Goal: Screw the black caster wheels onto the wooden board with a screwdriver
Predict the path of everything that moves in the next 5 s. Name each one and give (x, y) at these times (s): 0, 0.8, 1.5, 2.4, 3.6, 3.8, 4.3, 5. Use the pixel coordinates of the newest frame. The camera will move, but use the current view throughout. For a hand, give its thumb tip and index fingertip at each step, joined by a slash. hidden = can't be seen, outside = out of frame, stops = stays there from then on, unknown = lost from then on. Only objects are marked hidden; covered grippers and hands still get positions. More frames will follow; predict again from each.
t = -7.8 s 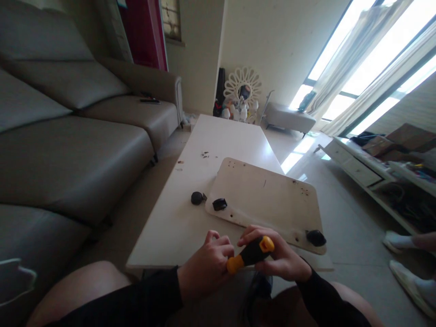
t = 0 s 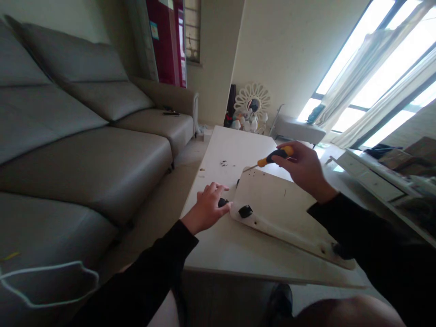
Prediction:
yellow and black screwdriver: (263, 163) (243, 156) (240, 164) (238, 170) (244, 171) (240, 170) (237, 162) (234, 168)
left hand: (231, 204)/(229, 192) (222, 199)/(223, 198) (214, 190)/(218, 189) (214, 189)/(217, 188) (215, 189)/(217, 188) (215, 189)/(217, 188) (213, 188)/(213, 187) (223, 188)/(221, 187)
right hand: (270, 159)/(274, 151) (247, 154)/(248, 154) (243, 165)/(243, 164) (242, 169)/(241, 168) (249, 169)/(249, 168) (244, 167)/(244, 167) (245, 156)/(238, 159) (246, 161)/(237, 165)

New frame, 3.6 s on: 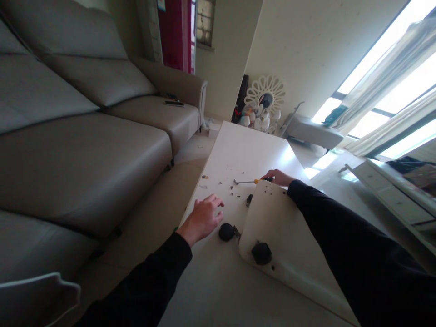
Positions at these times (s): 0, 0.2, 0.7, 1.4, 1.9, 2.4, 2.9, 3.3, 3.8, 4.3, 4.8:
yellow and black screwdriver: (256, 182) (253, 181) (252, 175) (253, 189) (259, 191) (263, 168) (257, 168) (260, 168) (297, 175) (361, 252) (362, 258)
small dark screw: hidden hidden hidden hidden hidden hidden hidden hidden (266, 179) (317, 264) (302, 267)
left hand: (222, 212)/(224, 209) (221, 212)/(224, 209) (218, 208)/(219, 205) (232, 209)/(230, 206) (232, 208)/(228, 210) (224, 205)/(223, 204) (223, 202)/(223, 199) (223, 203)/(224, 200) (225, 206)/(227, 205) (245, 237)/(246, 233) (284, 276)/(282, 265)
right hand: (263, 180)/(262, 179) (258, 178)/(257, 177) (264, 167)/(254, 171) (271, 181)/(258, 186) (277, 183)/(265, 188) (272, 167)/(272, 168) (260, 170)/(260, 164) (261, 171)/(262, 165) (315, 176)/(318, 166) (393, 247)/(408, 237) (412, 258)/(405, 254)

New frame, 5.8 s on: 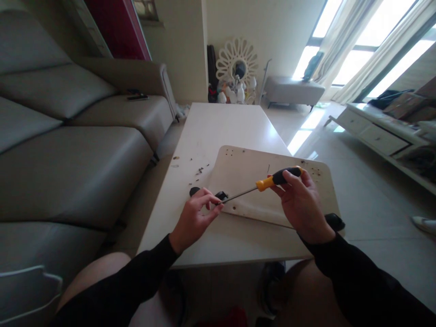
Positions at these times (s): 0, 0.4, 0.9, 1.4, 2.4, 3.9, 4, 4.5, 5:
yellow and black screwdriver: (263, 184) (260, 187) (256, 191) (259, 188) (253, 193) (235, 201) (232, 201) (217, 202) (222, 203)
small dark screw: (221, 203) (219, 205) (221, 210) (220, 209) (231, 203) (216, 205) (215, 206) hidden hidden
left hand: (222, 205)/(221, 206) (220, 207)/(221, 207) (223, 212)/(225, 212) (224, 216)/(223, 205) (213, 204)/(215, 193) (216, 201)/(220, 193) stops
right hand: (284, 171)/(292, 173) (280, 175)/(291, 173) (276, 180)/(287, 169) (279, 177)/(295, 168) (260, 193)/(279, 177) (244, 207)/(252, 188) (242, 206)/(249, 187) (229, 206)/(223, 192) (238, 207)/(236, 199)

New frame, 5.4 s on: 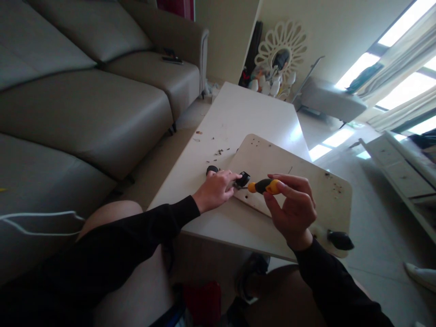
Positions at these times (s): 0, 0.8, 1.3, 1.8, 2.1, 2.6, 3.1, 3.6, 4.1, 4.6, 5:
left hand: (232, 188)/(242, 179) (233, 188)/(242, 179) (234, 188)/(240, 182) (234, 188)/(237, 185) stops
right hand: (265, 194)/(276, 186) (265, 196)/(276, 188) (265, 197)/(278, 188) (268, 198)/(278, 187) (264, 197)/(276, 189) (266, 198)/(278, 190) (263, 199)/(274, 192) (260, 200)/(272, 194) (262, 200)/(273, 189) (263, 200)/(276, 187) (261, 198)/(282, 186)

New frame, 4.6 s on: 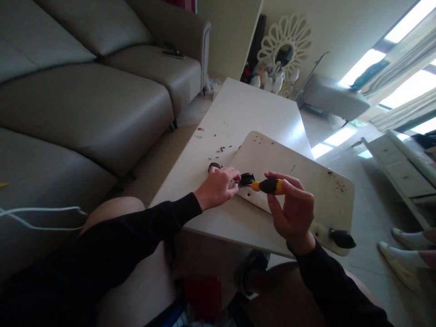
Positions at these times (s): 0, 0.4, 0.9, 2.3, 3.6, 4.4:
yellow and black screwdriver: (257, 186) (259, 187) (255, 186) (287, 186) (219, 127) (279, 151)
left hand: (237, 185)/(239, 184) (237, 185)/(240, 184) (236, 185)/(239, 183) (228, 171)/(230, 169) (190, 132)/(194, 131) (217, 159)/(221, 156)
right hand: (267, 198)/(282, 185) (265, 196)/(288, 184) (261, 193)/(271, 182) (311, 183)/(350, 173) (224, 124)/(230, 119) (306, 143)/(327, 139)

